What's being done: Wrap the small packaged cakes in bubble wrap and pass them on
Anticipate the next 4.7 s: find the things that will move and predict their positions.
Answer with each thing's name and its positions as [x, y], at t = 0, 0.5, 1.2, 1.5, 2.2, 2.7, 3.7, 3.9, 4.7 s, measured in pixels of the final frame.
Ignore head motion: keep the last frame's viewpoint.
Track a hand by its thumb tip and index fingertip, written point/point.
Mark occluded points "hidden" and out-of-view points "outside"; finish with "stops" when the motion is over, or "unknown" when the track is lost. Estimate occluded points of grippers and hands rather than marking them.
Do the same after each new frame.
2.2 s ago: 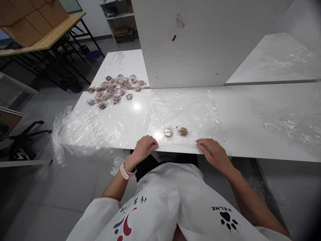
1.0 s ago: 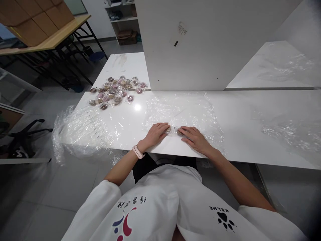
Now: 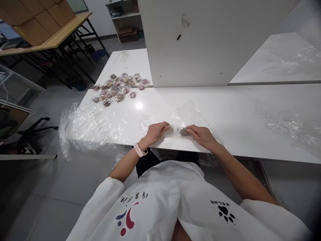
golden packaged cake: [170, 130] [171, 128] [171, 116] [178, 116] hidden hidden hidden hidden hidden
brown packaged cake: [184, 132] [182, 130] [185, 120] [184, 115] hidden hidden hidden hidden hidden
clear bubble wrap sheet: [181, 125] [181, 124] [178, 119] [181, 115] [185, 132] [178, 138] [240, 73] [240, 73] hidden
clear bubble wrap sheet: [294, 129] [294, 129] [294, 129] [294, 129] [294, 129] [294, 129] [294, 129] [300, 126] [205, 122]
left hand: [169, 127]/[169, 126] [166, 131]/[172, 126] [166, 117]/[166, 111] [173, 113]/[180, 114] [183, 130]/[182, 127] [181, 129]/[181, 129] [168, 135]/[167, 124] [168, 135]/[166, 124] [187, 125]/[183, 124]
right hand: [186, 129]/[184, 131] [184, 135]/[179, 130] [182, 121]/[183, 118] [181, 118]/[182, 116] [192, 116]/[180, 115] [179, 142]/[173, 130] [236, 89]/[255, 75] [247, 107]/[258, 103] [215, 122]/[226, 112]

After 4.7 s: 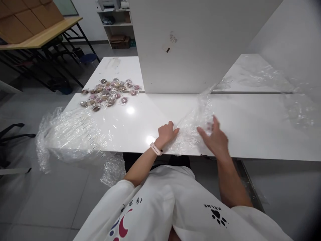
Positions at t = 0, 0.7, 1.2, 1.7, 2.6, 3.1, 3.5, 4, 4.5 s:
clear bubble wrap sheet: [193, 127] [174, 134] [179, 140] [171, 126] [171, 126] [171, 126] [171, 126] [189, 134] [189, 133]
pink packaged cake: [124, 100] [124, 100] [124, 100] [124, 100] [129, 103] [177, 142] [172, 142] [179, 141] [179, 141]
left hand: [177, 130]/[174, 129] [125, 131]/[121, 133] [157, 120]/[154, 120] unknown
right hand: [202, 128]/[211, 118] [213, 134]/[213, 129] [169, 137]/[166, 135] [182, 129]/[177, 124] [178, 133]/[174, 120] [178, 132]/[174, 120] [179, 146]/[170, 140] [187, 164]/[181, 156] [182, 132]/[181, 133]

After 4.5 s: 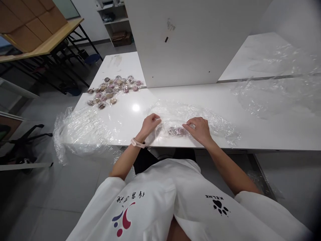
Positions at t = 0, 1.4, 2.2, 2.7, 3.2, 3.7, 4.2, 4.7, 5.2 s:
clear bubble wrap sheet: [188, 123] [188, 123] [187, 126] [185, 122] [186, 122] [192, 121] [198, 117] [189, 112] [172, 109]
pink packaged cake: [180, 131] [177, 130] [175, 129] [175, 120] [172, 118] hidden hidden hidden hidden
reddish-brown packaged cake: [172, 131] [169, 130] [170, 129] [168, 119] [166, 116] hidden hidden hidden hidden
left hand: [159, 119]/[159, 119] [167, 128]/[167, 124] [168, 135]/[171, 128] [162, 117]/[164, 115] [162, 112]/[164, 112] [180, 127]/[178, 115] [184, 129]/[179, 115] [182, 129]/[178, 118] [163, 125]/[167, 118]
right hand: [185, 124]/[184, 125] [182, 130]/[181, 126] [178, 135]/[176, 128] [179, 118]/[178, 116] [176, 124]/[174, 118] [197, 131]/[200, 123] unknown

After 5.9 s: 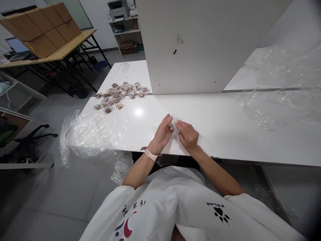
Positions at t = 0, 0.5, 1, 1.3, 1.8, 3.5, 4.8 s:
clear bubble wrap sheet: [175, 125] [186, 136] [220, 96] [233, 81] [232, 83] [232, 83] hidden
clear bubble wrap sheet: [273, 109] [273, 109] [273, 109] [273, 109] [253, 107] [188, 124] [203, 131]
pink packaged cake: hidden hidden hidden hidden hidden [156, 122] [166, 136]
left hand: [171, 118]/[171, 116] [189, 132]/[187, 125] [170, 140]/[169, 130] [170, 139]/[169, 129] [170, 137]/[167, 128] [144, 100]/[142, 103] [167, 137]/[168, 133]
right hand: [180, 129]/[174, 124] [193, 138]/[186, 128] unknown

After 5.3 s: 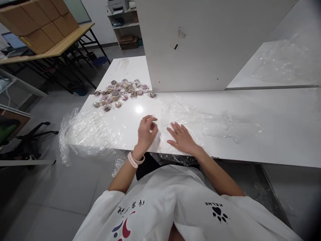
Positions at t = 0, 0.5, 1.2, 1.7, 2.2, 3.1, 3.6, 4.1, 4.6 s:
clear bubble wrap sheet: [201, 127] [200, 128] [196, 123] [201, 124] [206, 132] [203, 129] [189, 131] [184, 137] [182, 156]
pink packaged cake: [170, 138] [174, 141] [170, 131] [171, 127] [173, 134] [178, 129] [169, 126] [176, 151] [180, 155]
tan packaged cake: [121, 117] [121, 117] [121, 117] [171, 125] [174, 138] [180, 132] [171, 124] hidden hidden
left hand: [155, 126]/[157, 121] [172, 163]/[177, 142] [154, 128]/[155, 123] [169, 132]/[171, 126] [169, 135]/[169, 132] [177, 130]/[173, 124] [173, 131]/[165, 124] [183, 151]/[180, 147] [181, 161]/[180, 153]
right hand: [170, 142]/[168, 130] [204, 166]/[202, 153] [198, 121]/[199, 117] [180, 129]/[177, 126] [178, 138]/[175, 131] [182, 123]/[181, 125] [186, 133]/[185, 135] [185, 115]/[182, 120] [181, 147]/[181, 148]

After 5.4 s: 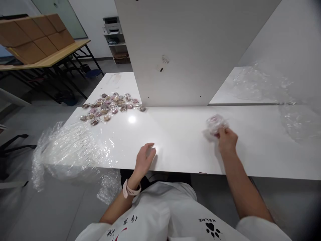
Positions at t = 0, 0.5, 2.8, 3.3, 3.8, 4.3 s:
clear bubble wrap sheet: [216, 125] hidden [214, 97] hidden hidden hidden
clear bubble wrap sheet: [300, 122] [300, 122] [173, 155] [188, 146] [185, 144] [182, 147]
left hand: [156, 149]/[157, 145] [151, 153]/[150, 145] [138, 163]/[137, 156] [117, 182]/[104, 164] [122, 125]/[115, 108] [133, 117]/[133, 117]

